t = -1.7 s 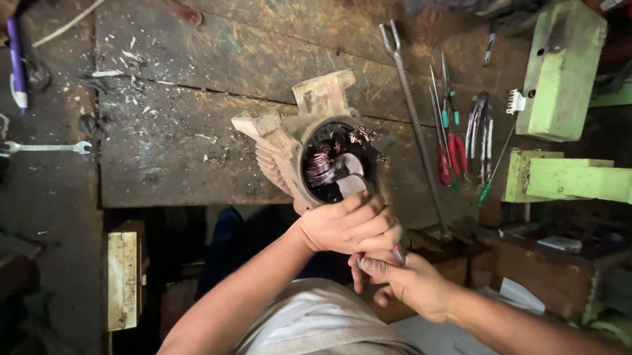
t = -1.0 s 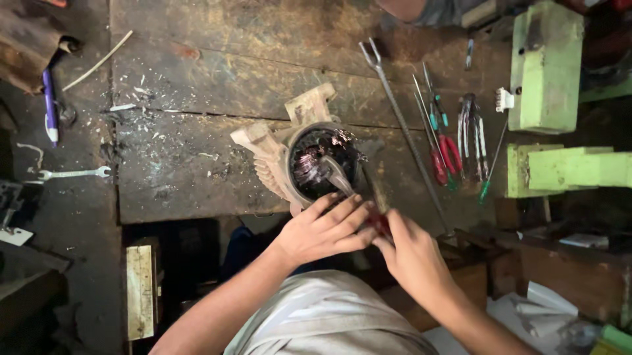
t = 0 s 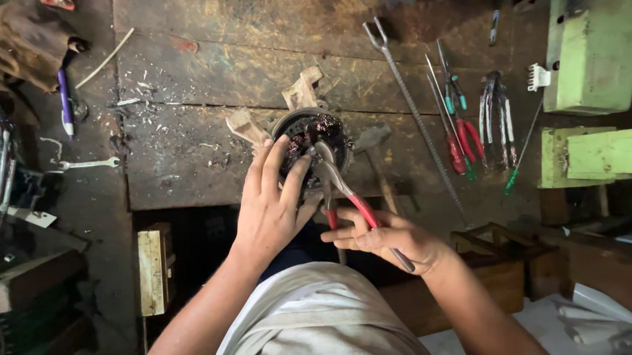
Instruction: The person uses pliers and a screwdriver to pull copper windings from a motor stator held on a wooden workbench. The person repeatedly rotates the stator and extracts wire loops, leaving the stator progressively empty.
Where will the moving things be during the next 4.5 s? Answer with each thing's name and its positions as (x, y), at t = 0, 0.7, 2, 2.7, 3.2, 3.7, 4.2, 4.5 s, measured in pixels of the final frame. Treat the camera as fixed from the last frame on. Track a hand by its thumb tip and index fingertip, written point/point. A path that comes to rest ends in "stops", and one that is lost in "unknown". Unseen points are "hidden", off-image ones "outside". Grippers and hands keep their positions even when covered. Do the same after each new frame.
large red-handled cutting pliers: (343, 197) (341, 199) (338, 194) (335, 191) (338, 187) (410, 169) (396, 140) (389, 124)
left hand: (315, 197)/(303, 156) (308, 196)/(295, 159) (308, 198)/(296, 154) (310, 199)/(293, 158) (311, 198)/(294, 163) (314, 177)/(295, 148) (297, 155)/(266, 117) (294, 158)/(270, 120)
right hand: (370, 238)/(343, 216) (375, 240)/(337, 220) (375, 234)/(344, 207) (364, 230)/(336, 200) (360, 230)/(348, 181) (437, 193)/(438, 172) (347, 158)/(382, 103) (308, 150)/(337, 89)

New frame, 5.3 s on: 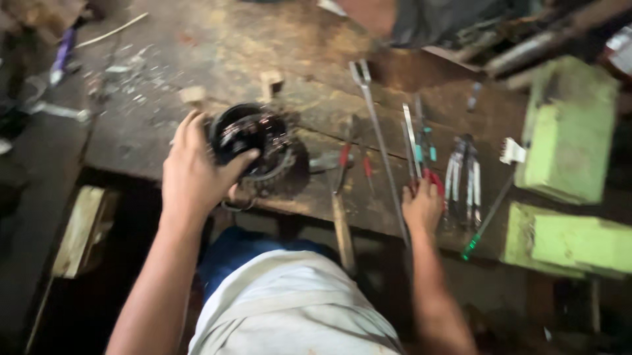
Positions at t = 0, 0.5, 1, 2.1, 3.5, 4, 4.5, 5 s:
large red-handled cutting pliers: (355, 158) (355, 158) (355, 158) (355, 158) (355, 155) (365, 172) (312, 189) (291, 174)
red-handled screwdriver: (413, 177) (381, 201) (308, 185) (318, 230) (407, 164) stops
left hand: (252, 154)/(202, 115) (236, 156)/(202, 109) (285, 93)/(270, 59) (274, 94)/(266, 90) (233, 212)/(230, 203) (276, 229)/(275, 218) (329, 249)/(344, 239) (330, 250)/(324, 240)
right hand: (403, 181)/(422, 166) (402, 227)/(403, 197) (353, 229)/(338, 186) (326, 261)/(332, 235) (344, 166)/(346, 171) (392, 209)/(380, 213) (368, 220)/(346, 215) (326, 180)/(322, 151)

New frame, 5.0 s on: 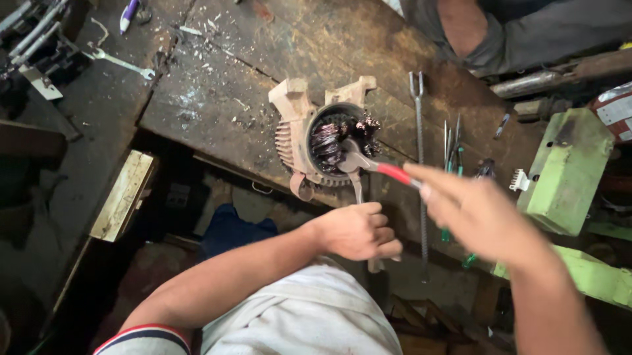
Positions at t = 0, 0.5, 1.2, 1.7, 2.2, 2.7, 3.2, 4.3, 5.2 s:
large red-handled cutting pliers: (370, 179) (366, 195) (357, 195) (363, 185) (379, 183) (358, 201) (360, 197) (380, 217) (402, 171)
left hand: (388, 254)/(383, 244) (367, 221)/(385, 197) (380, 235)/(373, 232) (365, 220)/(388, 211) (335, 186)/(342, 159) (333, 186)/(333, 122) (324, 182)/(332, 122) (330, 164)/(332, 108) (318, 178)/(316, 136)
right hand: (420, 196)/(411, 166) (397, 256)/(396, 237) (347, 260)/(352, 280) (387, 241)/(401, 223) (380, 214)/(405, 213) (354, 236)/(353, 218) (379, 237)/(342, 221) (393, 244)/(409, 241) (332, 152)/(377, 103)

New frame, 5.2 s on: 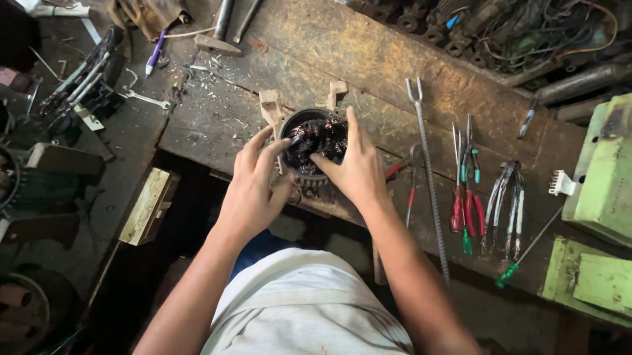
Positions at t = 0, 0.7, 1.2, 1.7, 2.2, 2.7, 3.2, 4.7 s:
large red-handled cutting pliers: (407, 176) (407, 176) (407, 176) (407, 176) (407, 176) (407, 176) (407, 176) (380, 178)
red-handled screwdriver: (457, 190) (461, 187) (480, 188) (385, 192) (390, 216) (329, 225) (420, 254) (425, 179)
left hand: (291, 179)/(284, 139) (328, 192)/(309, 171) (313, 166)/(304, 148) (331, 99)/(315, 99) (333, 99)/(316, 103) (329, 102)/(311, 105) (264, 124)/(263, 117) (380, 205)/(395, 220)
right hand: (315, 157)/(353, 107) (449, 180)/(466, 175) (481, 210)/(486, 196) (400, 218)/(396, 191) (402, 243)/(397, 217) (325, 257)/(333, 230) (424, 288)/(438, 270) (386, 179)/(379, 160)

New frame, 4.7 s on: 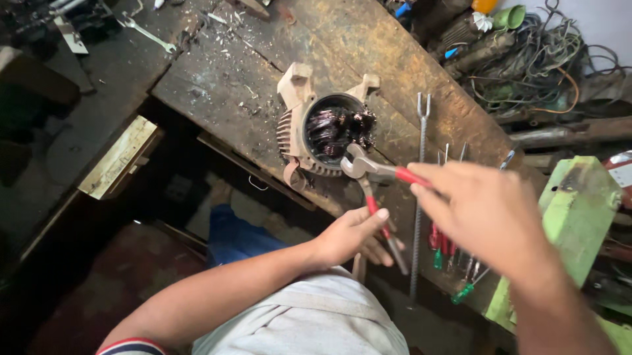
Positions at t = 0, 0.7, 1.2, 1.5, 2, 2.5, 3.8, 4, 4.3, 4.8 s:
large red-handled cutting pliers: (383, 184) (376, 157) (369, 181) (369, 184) (351, 158) (369, 209) (360, 193) (361, 189) (366, 177) (374, 189)
left hand: (384, 211)/(393, 228) (380, 183)/(400, 204) (362, 205)/(355, 222) (335, 211)/(361, 174) (364, 180)/(380, 159) (369, 233)/(375, 219) (303, 194)/(311, 175) (316, 206)/(322, 191) (342, 230)/(346, 216) (329, 232)/(328, 215)
right hand: (416, 188)/(411, 167) (396, 124)/(397, 115) (395, 193)/(399, 170) (401, 201)/(407, 187) unknown

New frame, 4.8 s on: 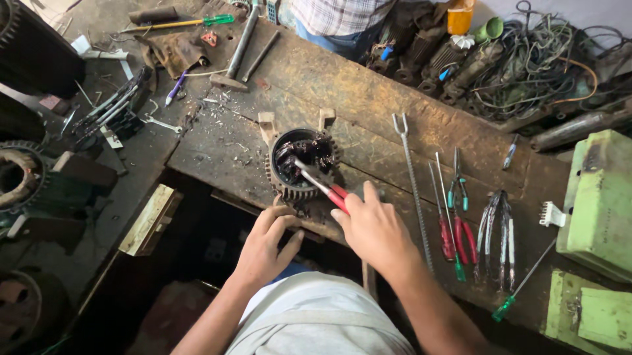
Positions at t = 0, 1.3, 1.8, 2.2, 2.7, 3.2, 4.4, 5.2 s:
motor stator in finned housing: (300, 161) (297, 144) (294, 120) (297, 124) (302, 137) (316, 177) (290, 97) (292, 98)
large red-handled cutting pliers: (331, 190) (406, 198) stops
left hand: (301, 237)/(296, 221) (313, 177)/(313, 145) (327, 129)/(320, 93) (326, 121)/(317, 84) (326, 126)/(318, 91) (322, 126)/(311, 113) (286, 33)/(282, 37) (311, 120)/(309, 102)
right hand: (336, 214)/(352, 207) (334, 207)/(347, 199) (337, 157)/(319, 163) (332, 124)/(296, 113) (335, 171)/(306, 164) (345, 207)/(338, 200) (409, 226)/(424, 221) (413, 234)/(426, 224)

